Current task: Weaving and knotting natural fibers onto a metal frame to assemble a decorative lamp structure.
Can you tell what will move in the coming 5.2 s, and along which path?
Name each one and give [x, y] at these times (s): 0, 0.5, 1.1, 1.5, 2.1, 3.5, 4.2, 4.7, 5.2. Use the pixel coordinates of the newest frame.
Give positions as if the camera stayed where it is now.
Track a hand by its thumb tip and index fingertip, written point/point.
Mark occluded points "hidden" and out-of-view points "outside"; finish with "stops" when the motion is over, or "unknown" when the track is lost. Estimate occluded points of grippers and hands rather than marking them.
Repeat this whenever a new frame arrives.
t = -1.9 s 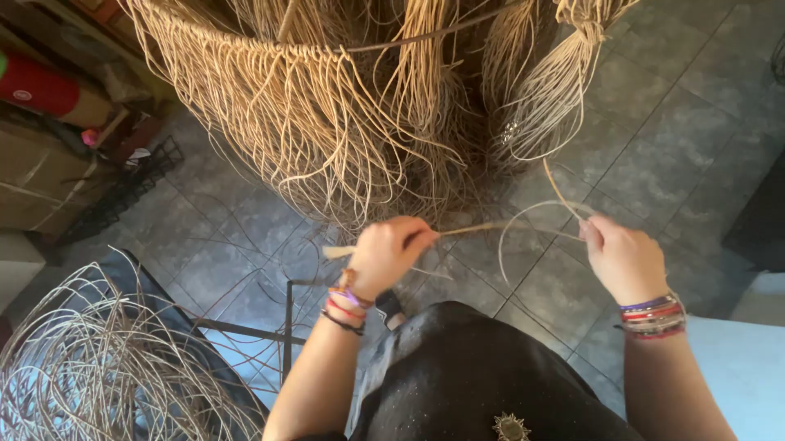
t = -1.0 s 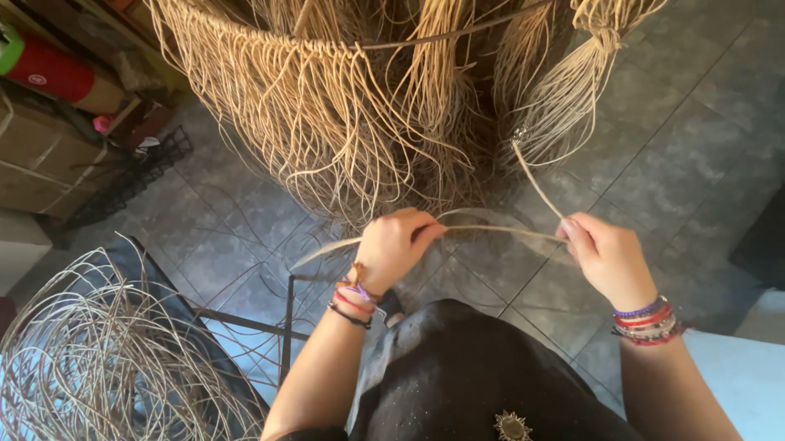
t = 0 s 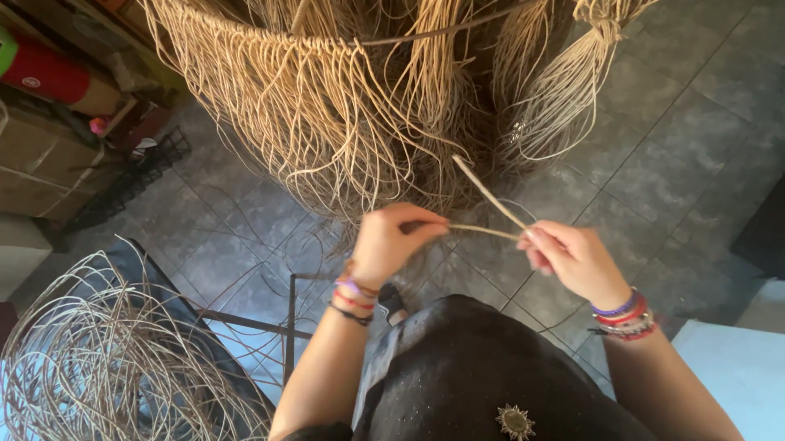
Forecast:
long tan fiber strand: [488, 230] [485, 238] [491, 247] [507, 246] [512, 229] [456, 224] [439, 196] [453, 133] [483, 79]
left hand: [450, 229]/[448, 221] [448, 215]/[447, 204] [445, 222]/[447, 210] [489, 257]/[480, 187] [425, 233]/[428, 228] [460, 244]/[454, 224] [427, 200]/[426, 195] [372, 138]/[381, 153] [387, 120]/[395, 117]
right hand: [535, 235]/[525, 248] [523, 247]/[517, 270] [541, 270]/[532, 290] [533, 258]/[529, 271] [581, 237]/[571, 245] [461, 229]/[457, 231] [461, 203]/[460, 214] [540, 128]/[548, 139] [548, 26]/[518, 44]

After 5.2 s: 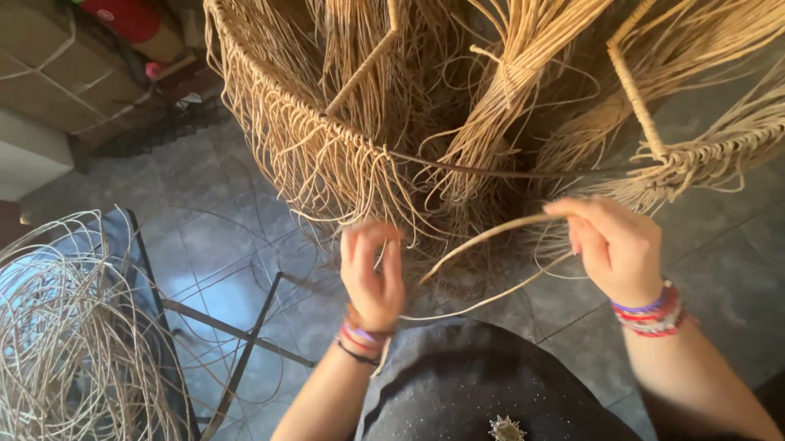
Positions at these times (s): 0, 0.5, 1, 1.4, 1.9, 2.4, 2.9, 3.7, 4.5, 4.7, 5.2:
long tan fiber strand: [503, 228] [447, 163] [494, 174] [505, 189] [509, 185] [507, 186] [512, 195] [504, 201] [495, 206] [486, 204] [444, 189]
left hand: [387, 241]/[398, 237] [485, 217]/[465, 176] [483, 218]/[477, 221] [511, 215]/[502, 215] [436, 174]/[431, 147] [453, 272]/[462, 288] [523, 251]/[507, 259] [491, 281]/[485, 285] [474, 271]/[467, 256] [463, 260]/[469, 252] [403, 161]/[428, 204]
right hand: [588, 207]/[551, 210] [495, 167]/[499, 169] [524, 218]/[527, 189] [496, 251]/[503, 240] [506, 224]/[504, 223] [521, 223]/[525, 228] [534, 222]/[533, 205] [517, 224]/[522, 216] [499, 227]/[505, 223] [485, 231]/[491, 227] [461, 219]/[461, 211]

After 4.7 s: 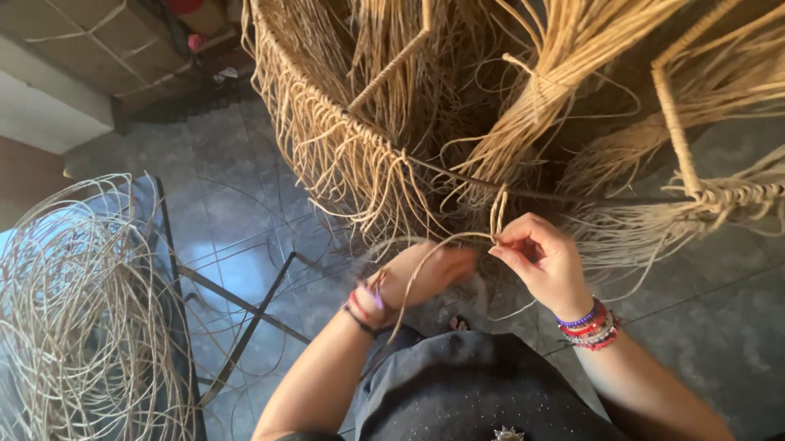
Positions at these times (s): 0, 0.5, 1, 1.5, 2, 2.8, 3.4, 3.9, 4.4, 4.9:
long tan fiber strand: [495, 220] [451, 205] [456, 170] [443, 165] [427, 169] [397, 170] [396, 181] hidden hidden hidden
left hand: [467, 272]/[475, 264] [415, 170]/[435, 215] [404, 65]/[411, 118] [383, 48]/[404, 106] [372, 186]/[377, 232] [373, 190]/[381, 204] [343, 250]/[383, 240] [186, 302]/[199, 293] [76, 345]/[75, 334] [41, 328]/[74, 306]
right hand: [493, 247]/[499, 243] [469, 232]/[470, 224] [464, 235]/[451, 232] [463, 244]/[450, 246] [441, 247]/[445, 246] [471, 182]/[493, 191] [430, 218]/[421, 187] [233, 322]/[203, 308] [95, 299]/[94, 290] [49, 301]/[65, 320]

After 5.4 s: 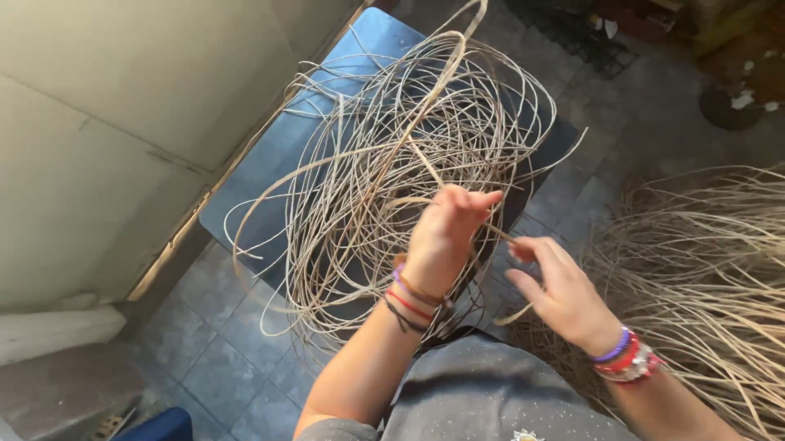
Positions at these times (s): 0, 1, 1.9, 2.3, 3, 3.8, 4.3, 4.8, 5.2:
long tan fiber strand: [435, 178] [451, 230] [437, 239] [439, 209] [451, 241] [458, 238] [509, 264] [606, 356] outside
left hand: [446, 192]/[461, 210] [375, 198]/[391, 206] [359, 204]/[369, 206] [444, 232]/[454, 227] [396, 209]/[406, 205] [420, 210]/[435, 208] [488, 237]/[517, 228] [619, 351]/[653, 360] outside
right hand: [510, 273]/[510, 247] [520, 280]/[515, 287] [515, 261]/[505, 270] [471, 245]/[460, 233] [506, 269]/[497, 275] [483, 260]/[473, 271] [526, 288]/[519, 312] [594, 373]/[578, 389] outside

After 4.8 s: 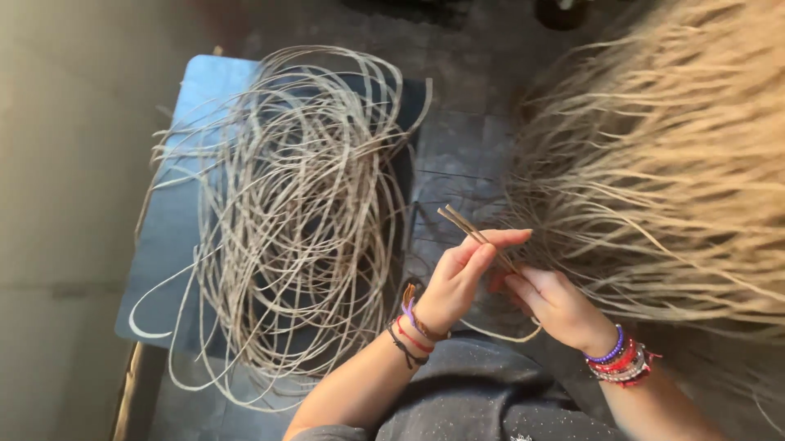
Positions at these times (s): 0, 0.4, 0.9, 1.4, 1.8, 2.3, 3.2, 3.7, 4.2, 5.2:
long tan fiber strand: [500, 257] [653, 343] outside outside outside outside outside outside outside outside
left hand: [495, 247]/[526, 239] [645, 309]/[666, 322] outside outside outside outside outside outside outside outside
right hand: [506, 276]/[503, 298] [670, 370]/[656, 363] outside outside outside outside outside outside outside outside

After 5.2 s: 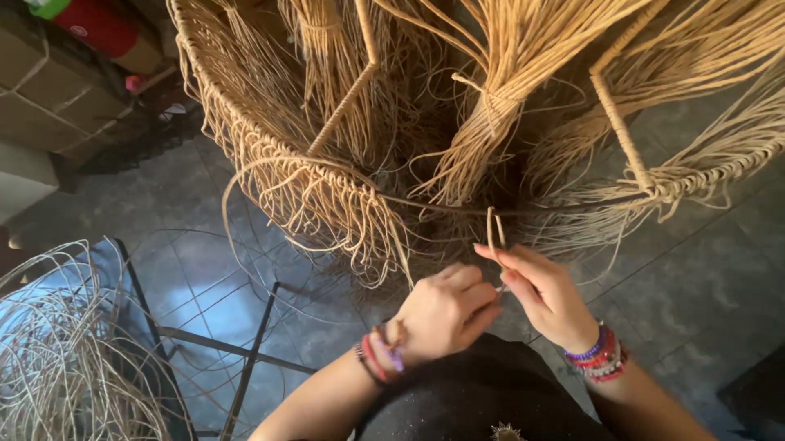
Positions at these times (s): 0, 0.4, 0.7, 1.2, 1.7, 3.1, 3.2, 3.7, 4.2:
long tan fiber strand: [494, 230] [500, 217] [488, 221] [486, 232] [481, 231] [458, 227] [461, 232] [459, 237] [452, 225]
left hand: [501, 307]/[490, 305] [509, 202]/[499, 192] [495, 268]/[489, 247] [475, 297]/[492, 258] [497, 271]/[498, 289] [487, 259]/[490, 249] [482, 277]/[473, 285] [438, 301]/[433, 285] [406, 202]/[431, 236]
right hand: [505, 270]/[491, 255] [524, 234]/[516, 225] [497, 254]/[494, 254] [503, 248]/[493, 241] [506, 246]/[498, 237] [492, 238]/[483, 236] [491, 243]/[482, 238] [481, 247]/[478, 247] [463, 244]/[473, 277]

